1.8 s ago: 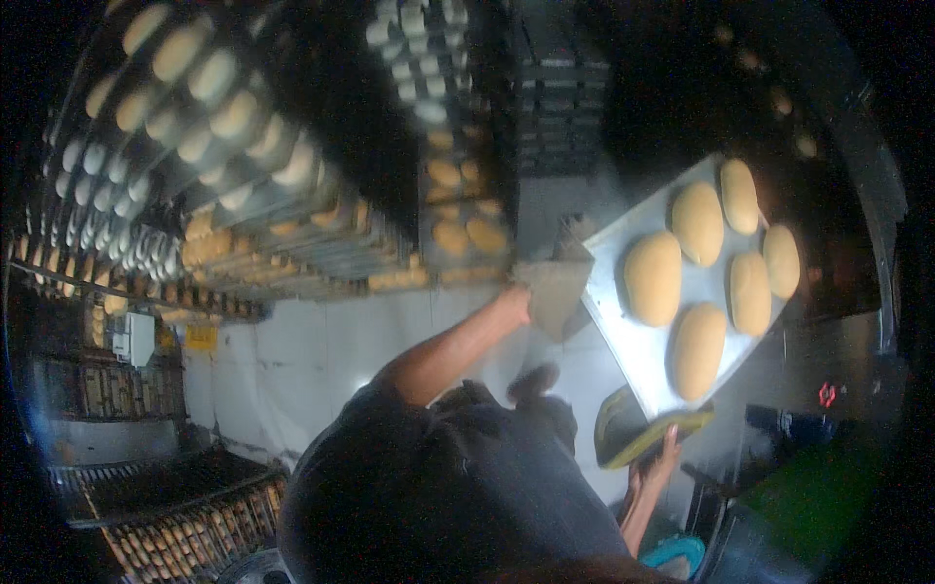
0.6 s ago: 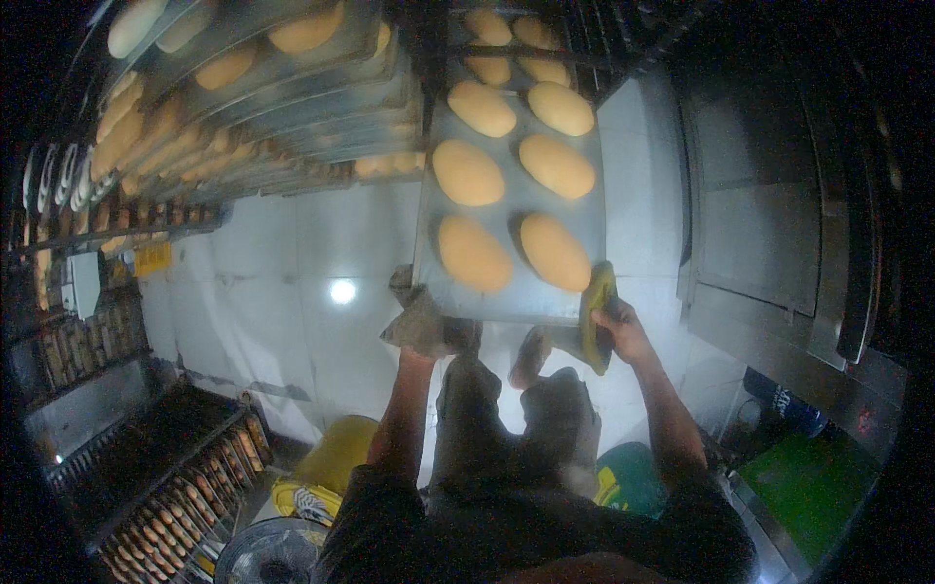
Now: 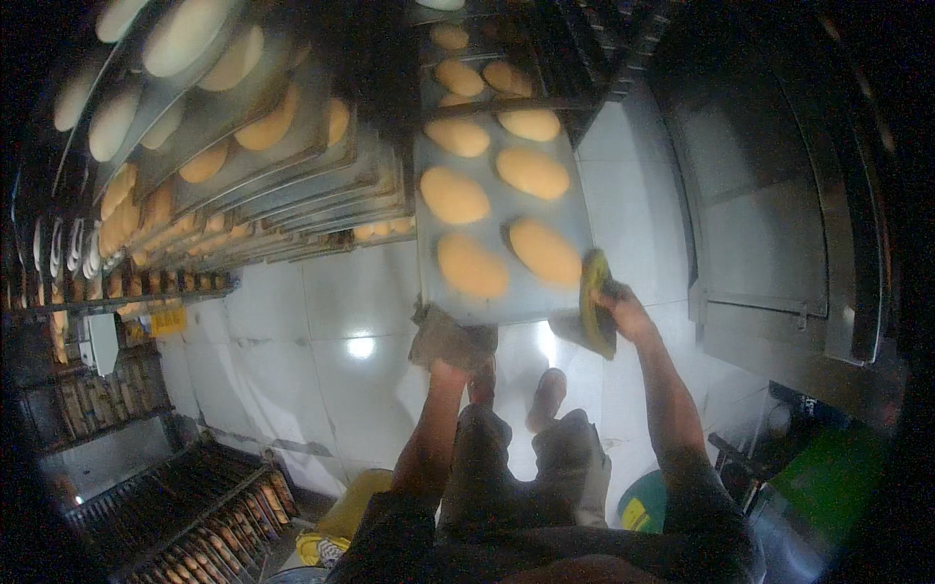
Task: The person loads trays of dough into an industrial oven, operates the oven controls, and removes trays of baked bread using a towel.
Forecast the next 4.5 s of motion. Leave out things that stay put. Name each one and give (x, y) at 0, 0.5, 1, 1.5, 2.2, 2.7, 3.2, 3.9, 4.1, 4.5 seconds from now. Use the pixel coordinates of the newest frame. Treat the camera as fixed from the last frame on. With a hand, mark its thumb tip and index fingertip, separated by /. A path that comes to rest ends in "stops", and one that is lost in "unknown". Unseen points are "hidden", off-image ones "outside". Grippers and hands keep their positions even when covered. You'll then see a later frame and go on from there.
metal tray of six bread rolls: (497, 201) (487, 116) (484, 68) (496, 61) stops
metal tray of six bread rolls: hidden hidden hidden hidden hidden hidden hidden hidden (873, 188) (766, 289)
gray-brown towel: (450, 339) (440, 226) (440, 157) (540, 346) (799, 107) (836, 78) (839, 91) (811, 146) (778, 216) (579, 414)
yellow-green oven pad: (592, 304) (626, 387) (620, 438) (654, 417) (881, 246) (871, 266) (872, 272) (829, 359) (825, 386) (704, 494)
left hand: (426, 313)/(449, 296) (430, 206)/(442, 199) (451, 162)/(450, 152) (536, 337)/(545, 334) (804, 89)/(800, 100) unknown
right hand: (592, 291)/(589, 288) (637, 381)/(632, 380) (624, 444)/(625, 432) (670, 412)/(661, 406) (878, 280)/(892, 263) (869, 275)/(873, 278) (881, 279)/(871, 292) (856, 369)/(837, 356) (861, 374)/(844, 357) (765, 459)/(736, 457)

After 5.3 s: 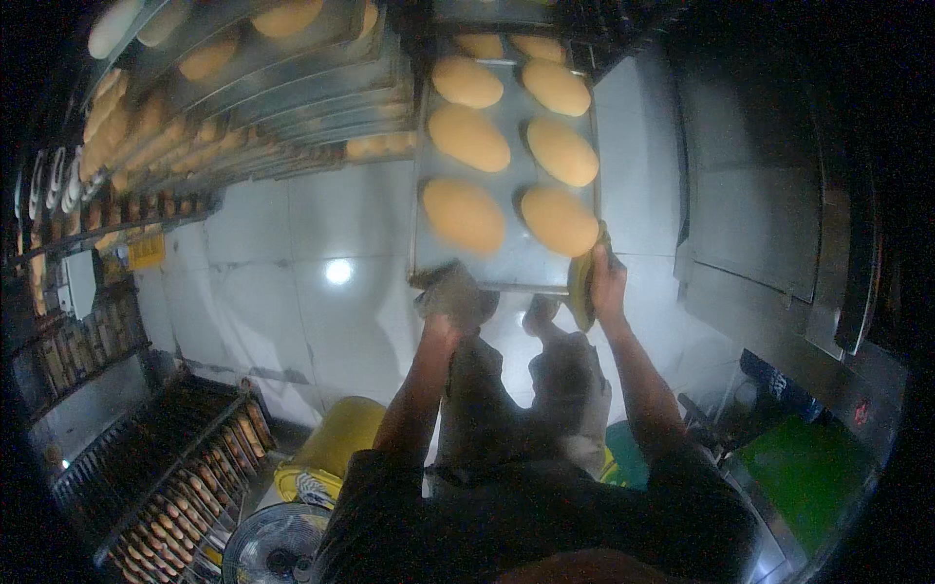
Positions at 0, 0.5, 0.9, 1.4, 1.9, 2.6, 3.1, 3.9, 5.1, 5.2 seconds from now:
metal tray of six bread rolls: (508, 168) (519, 90) (491, 30) outside stops
metal tray of six bread rolls: hidden hidden hidden hidden hidden hidden hidden (837, 184) (234, 339) (201, 355)
gray-brown towel: (456, 296) (470, 198) (461, 135) (808, 44) hidden hidden (801, 70) (733, 254) (355, 428) (340, 436)
yellow-green oven pad: (587, 280) (621, 215) (689, 326) (877, 280) (860, 286) (871, 271) (871, 288) (823, 325) (389, 383) (350, 377)
left hand: (480, 294)/(473, 290) (479, 177)/(490, 179) (461, 121)/(478, 118) (810, 34)/(810, 37) unknown
right hand: (601, 247)/(589, 258) (634, 195)/(626, 208) (715, 322)/(698, 319) (869, 279)/(878, 266) (862, 292)/(862, 295) (879, 269)/(869, 282) (882, 299)/(870, 297) (851, 316)/(838, 291) (360, 366)/(363, 336) (320, 360)/(322, 330)

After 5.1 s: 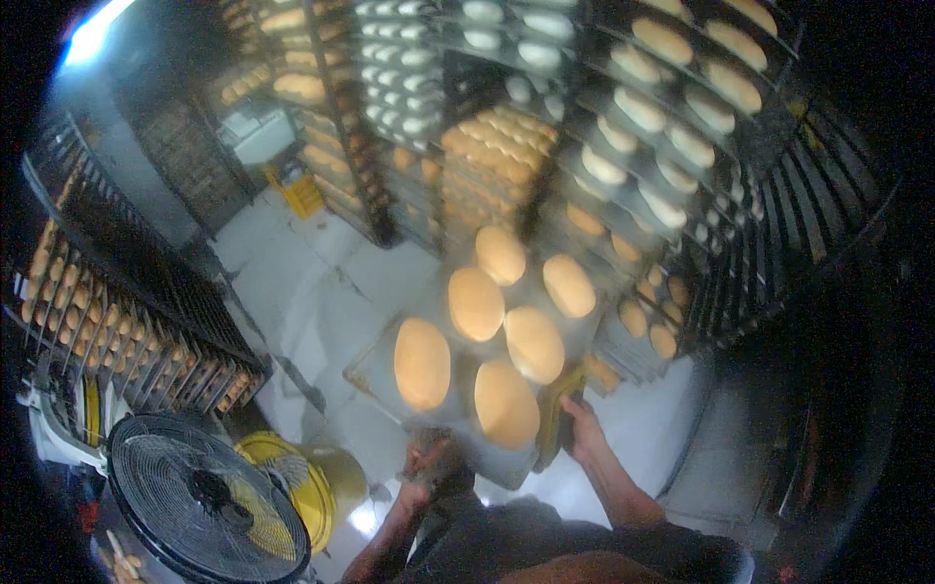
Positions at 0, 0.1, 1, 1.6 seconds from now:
metal tray of six bread rolls: (482, 350) (460, 338) (540, 402) (618, 413)
gray-brown towel: (438, 460) (434, 454) (459, 513) (543, 515)
yellow-green oven pad: (557, 416) (544, 404) (591, 441) (657, 472)
left hand: (441, 469)/(441, 452) (431, 446)/(434, 430) (469, 500)/(462, 486) (554, 507)/(554, 496)
right hand: (562, 398)/(554, 394) (549, 385)/(541, 379) (596, 434)/(584, 429) (661, 463)/(654, 459)

